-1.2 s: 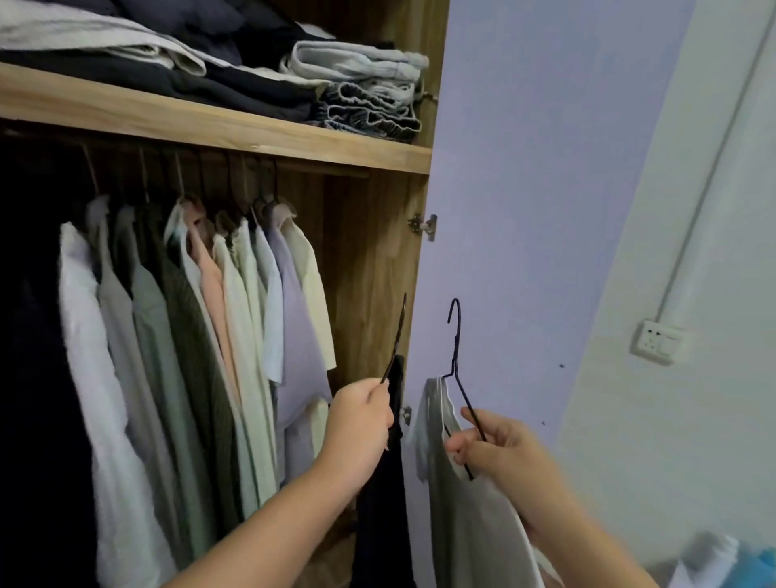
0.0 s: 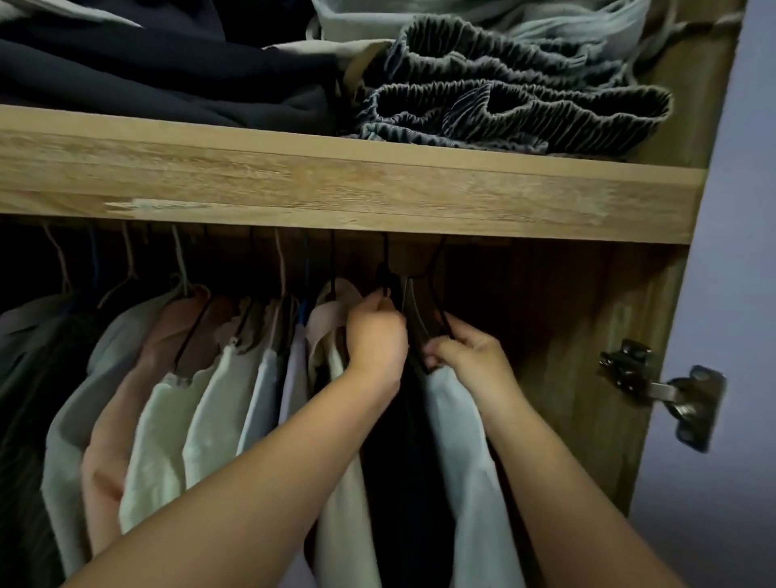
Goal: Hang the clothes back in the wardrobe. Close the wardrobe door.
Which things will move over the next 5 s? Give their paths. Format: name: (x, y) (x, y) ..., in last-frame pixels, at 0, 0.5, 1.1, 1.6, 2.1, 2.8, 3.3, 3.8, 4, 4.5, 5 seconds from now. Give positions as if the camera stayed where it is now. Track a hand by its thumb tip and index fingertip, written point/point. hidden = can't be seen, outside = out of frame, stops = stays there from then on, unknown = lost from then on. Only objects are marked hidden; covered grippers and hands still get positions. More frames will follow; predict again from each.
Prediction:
black T-shirt on a hanger: (403, 485) (386, 472) (398, 493) (378, 462) (378, 462) (378, 462) (378, 462) hidden hidden hidden hidden
light grey T-shirt on a hanger: (470, 485) (443, 475) (459, 502) (437, 481) (437, 481) (437, 481) (437, 481) hidden hidden hidden hidden
lilac and white wardrobe door: (734, 352) (734, 352) (734, 352) (734, 352) (734, 352) outside outside (522, 523) (493, 463) (449, 429) (444, 455)
left hand: (388, 309)/(391, 288) (354, 300)/(345, 287) (386, 355)/(381, 319) outside outside unknown
right hand: (431, 350)/(421, 316) (410, 348)/(394, 328) (439, 388)/(446, 359) outside unknown

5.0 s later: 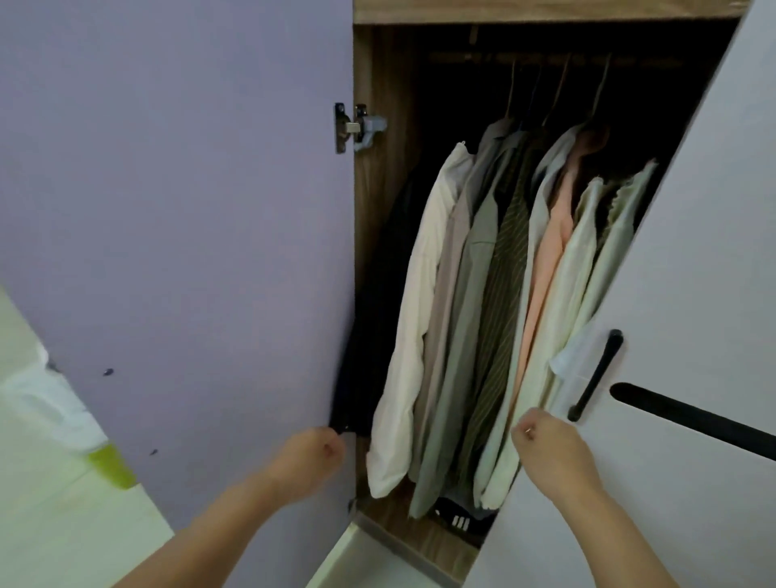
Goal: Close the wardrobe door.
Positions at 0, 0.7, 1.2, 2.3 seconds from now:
lilac and white wardrobe door: (200, 267) (207, 265) (270, 280) (450, 235)
left hand: (334, 447)/(340, 466) (76, 383)/(97, 351) (203, 449)/(193, 410) (562, 331)/(560, 324)
right hand: (517, 422)/(514, 433) (279, 503)/(277, 511) (354, 553)/(351, 565) (662, 531)/(657, 536)

